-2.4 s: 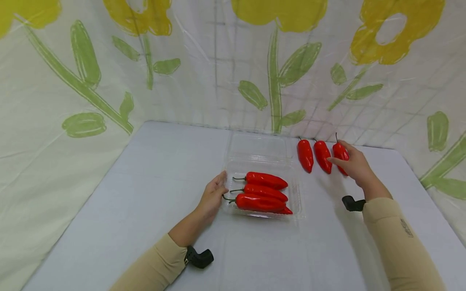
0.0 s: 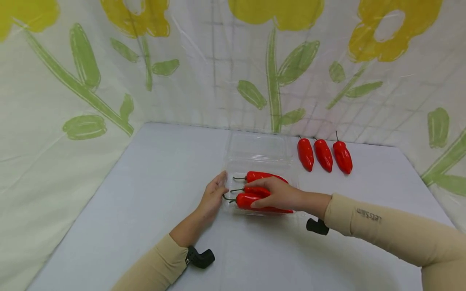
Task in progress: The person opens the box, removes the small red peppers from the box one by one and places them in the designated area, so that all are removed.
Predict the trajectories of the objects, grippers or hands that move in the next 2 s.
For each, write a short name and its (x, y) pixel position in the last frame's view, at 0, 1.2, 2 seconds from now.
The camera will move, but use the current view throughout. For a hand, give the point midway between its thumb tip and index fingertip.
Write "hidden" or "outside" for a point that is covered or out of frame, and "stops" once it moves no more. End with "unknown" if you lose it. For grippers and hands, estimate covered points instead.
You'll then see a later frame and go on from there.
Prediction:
red pepper: (258, 202) (257, 202) (264, 188)
right hand: (246, 196) (246, 205) (258, 187)

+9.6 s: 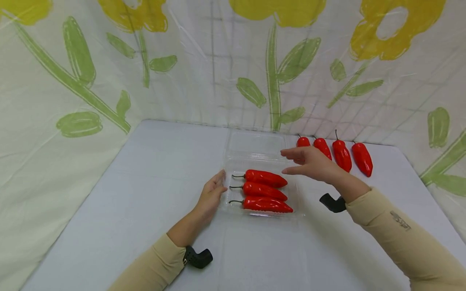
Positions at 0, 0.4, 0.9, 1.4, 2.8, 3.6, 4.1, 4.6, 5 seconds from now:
red pepper: (267, 205) (267, 205) (267, 205) (265, 205) (263, 204) (285, 195) (305, 190) (321, 192) (318, 192)
right hand: (279, 164) (261, 182) (256, 198) (255, 206) (252, 205) (276, 190) (299, 184) (318, 186) (316, 187)

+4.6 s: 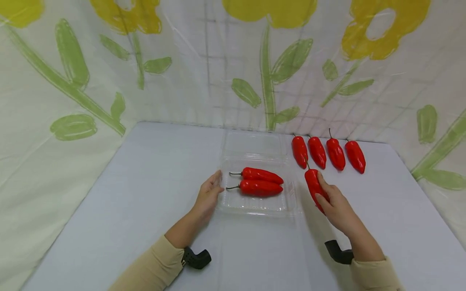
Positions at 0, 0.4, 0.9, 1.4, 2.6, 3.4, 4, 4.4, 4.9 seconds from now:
red pepper: (316, 189) (313, 190) (310, 195) (310, 194) (308, 191) (306, 178) stops
red pepper: (260, 188) (260, 188) (260, 188) (260, 188) (260, 188) (260, 188) (260, 188) (256, 191) (253, 195)
right hand: (313, 183) (311, 184) (310, 188) (313, 189) (306, 189) (295, 178) (262, 187) (254, 190) (245, 195)

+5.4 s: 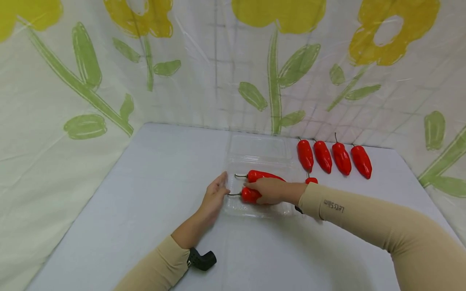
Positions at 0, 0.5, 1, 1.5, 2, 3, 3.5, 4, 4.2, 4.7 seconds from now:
red pepper: (258, 196) (260, 197) (265, 192) (277, 190) (297, 192) (341, 197) (346, 194) (340, 197) stops
right hand: (248, 197) (249, 198) (254, 193) (269, 190) (289, 187) (339, 183) (344, 180) (338, 183) (337, 186) (334, 186)

